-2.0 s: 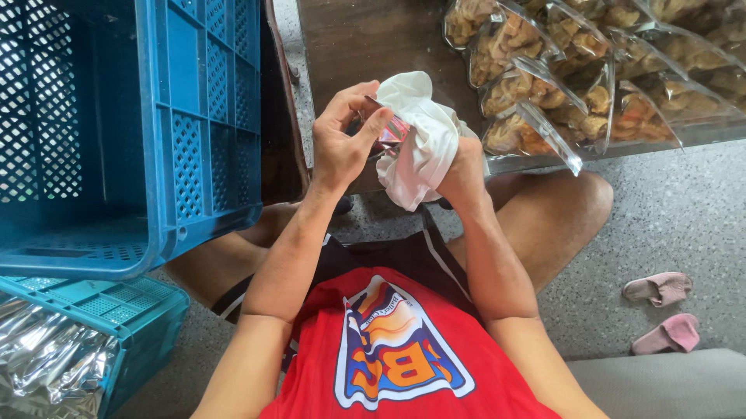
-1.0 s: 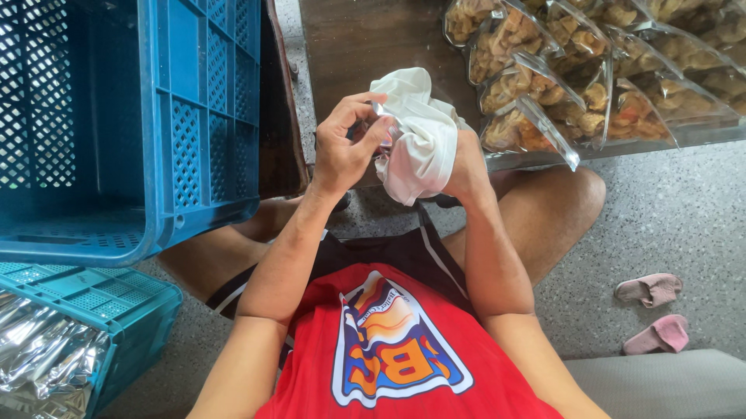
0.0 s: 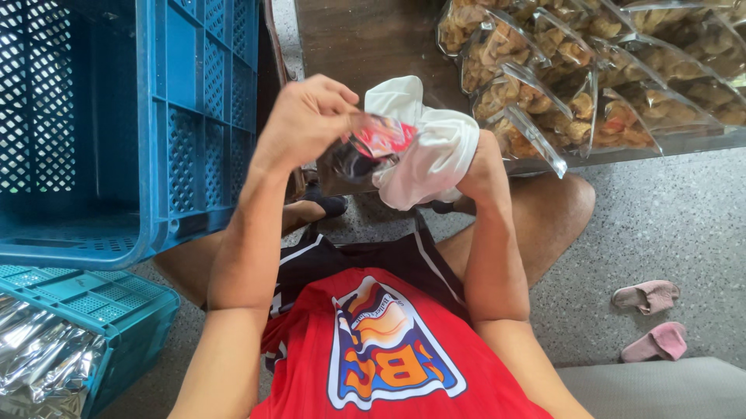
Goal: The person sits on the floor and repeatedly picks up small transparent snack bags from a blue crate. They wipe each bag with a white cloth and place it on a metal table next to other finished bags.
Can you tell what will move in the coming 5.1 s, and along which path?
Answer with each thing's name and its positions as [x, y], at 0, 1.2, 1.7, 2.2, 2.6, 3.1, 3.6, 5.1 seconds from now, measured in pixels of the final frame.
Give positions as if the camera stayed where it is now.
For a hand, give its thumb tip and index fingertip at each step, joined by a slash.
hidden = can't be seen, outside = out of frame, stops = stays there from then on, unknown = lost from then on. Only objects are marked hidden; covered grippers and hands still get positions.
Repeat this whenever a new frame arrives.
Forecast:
white cloth: [425, 145] [383, 133] [370, 145] [408, 126] [429, 138] [426, 140] [429, 148] [415, 146]
clear foil-backed snack bag: [364, 149] outside outside outside outside outside outside hidden
clear foil-backed snack bag: hidden hidden hidden hidden [380, 128] [366, 126] [351, 115] [393, 109]
left hand: [364, 112]/[360, 111] [138, 70]/[148, 72] [6, 21]/[13, 27] unknown
right hand: [434, 152]/[432, 130] [377, 117]/[377, 98] [368, 131]/[372, 97] [394, 145]/[405, 107] [383, 158]/[396, 113] [392, 166]/[409, 119] [392, 174]/[393, 142] [399, 157]/[398, 144]

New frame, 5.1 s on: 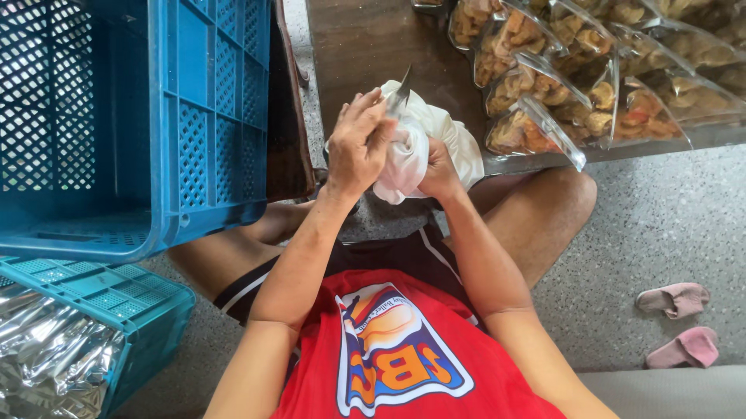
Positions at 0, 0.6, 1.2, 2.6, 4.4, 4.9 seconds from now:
white cloth: [417, 145] [409, 139] [412, 138] [419, 135] [294, 114] [348, 117]
clear foil-backed snack bag: [394, 107] [377, 139] [382, 128] [382, 141] hidden [453, 8]
left hand: [394, 122]/[386, 102] [370, 119]/[375, 113] [375, 120]/[365, 112] [385, 119]/[382, 105] unknown
right hand: [401, 157]/[400, 144] [400, 141]/[404, 119] [433, 138]/[426, 135] [427, 144]/[425, 127] [306, 134]/[309, 47] [366, 105]/[377, 64]

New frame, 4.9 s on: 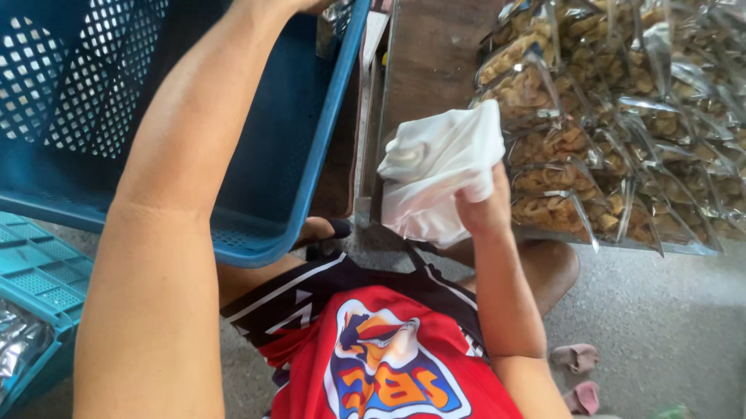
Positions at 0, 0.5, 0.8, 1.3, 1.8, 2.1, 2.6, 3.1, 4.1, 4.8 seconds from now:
white cloth: [441, 169] [486, 172] [507, 194] [488, 211] [497, 215] [474, 207] [489, 206] [476, 213] [482, 211] [495, 217]
clear foil-backed snack bag: hidden [459, 91] [518, 181] [494, 192] [471, 154] [474, 154] [470, 187] [498, 182] [470, 167] [493, 190]
right hand: [469, 164]/[474, 130] [451, 214]/[475, 168] [482, 198]/[509, 168] [468, 213]/[498, 172] [471, 240]/[496, 191] [457, 219]/[467, 195] [495, 181]/[497, 167] [492, 200]/[494, 191] [480, 203]/[489, 189] [513, 213]/[511, 197]

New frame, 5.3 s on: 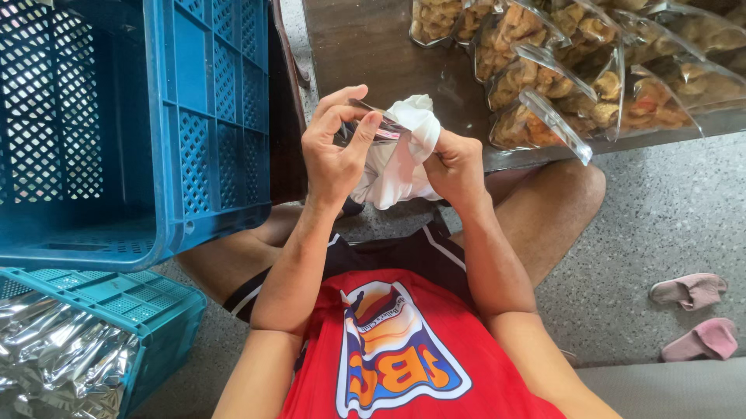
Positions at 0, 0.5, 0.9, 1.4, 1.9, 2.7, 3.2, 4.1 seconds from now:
white cloth: [402, 151] [399, 149] [399, 145] [412, 151] [412, 151] [407, 158] [394, 153] [353, 151]
clear foil-backed snack bag: [375, 126] [376, 126] [360, 120] [356, 117] [376, 136] [375, 137] [365, 106] [424, 30]
left hand: [377, 115]/[372, 115] [366, 116]/[365, 118] [373, 128]/[371, 135] [394, 139]/[390, 136] [397, 143]/[388, 115] [392, 116]/[387, 117] [361, 96]/[355, 102] [440, 67]/[443, 73]
right hand: [421, 144]/[411, 124] [414, 145]/[408, 129] [407, 146]/[396, 131] [414, 148]/[402, 126] [412, 156]/[407, 136] [411, 179]/[404, 165] [404, 139]/[400, 112] [373, 155]/[382, 116]

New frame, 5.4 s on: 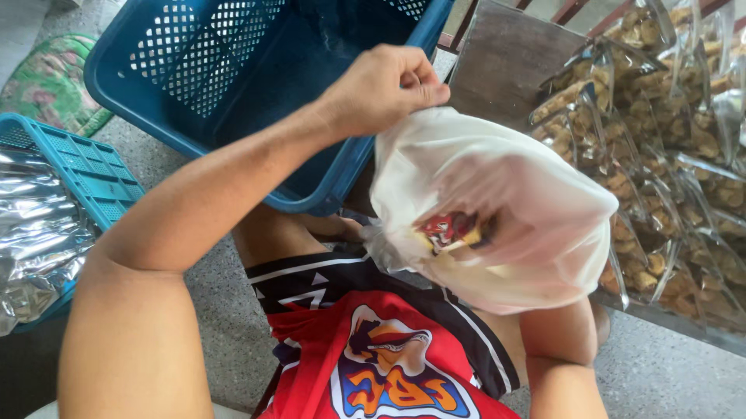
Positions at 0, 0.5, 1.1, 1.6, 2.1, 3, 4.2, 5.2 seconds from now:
white cloth: [490, 209] [456, 227] [527, 208] [534, 231] [507, 256] [537, 246] [550, 242] [546, 241]
clear foil-backed snack bag: hidden hidden [526, 156] [492, 205] [490, 178] [449, 235] [498, 203] [502, 216]
right hand: [460, 232]/[452, 197] [464, 236]/[468, 211] [491, 221]/[511, 190] [493, 238]/[518, 206] [494, 250]/[492, 220] [531, 251]/[528, 232] [544, 231]/[551, 214] [533, 224]/[533, 222]

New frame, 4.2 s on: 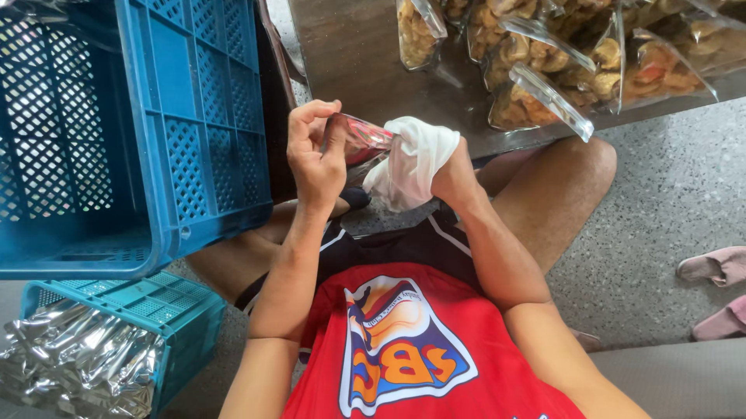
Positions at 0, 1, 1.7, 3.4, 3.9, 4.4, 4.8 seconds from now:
white cloth: [410, 161] [409, 161] [433, 172] [248, 189] [235, 153] [335, 132] [410, 149]
clear foil-backed snack bag: [361, 140] [375, 150] [369, 166] [477, 72] stops
left hand: [343, 117]/[333, 113] [367, 145]/[366, 143] [362, 152]/[355, 139] [41, 80]/[49, 79] unknown
right hand: [400, 152]/[393, 132] [382, 152]/[387, 147] [417, 163]/[413, 151] [250, 183]/[244, 168] [228, 176]/[231, 150] [325, 163]/[332, 102] [362, 163]/[368, 116]

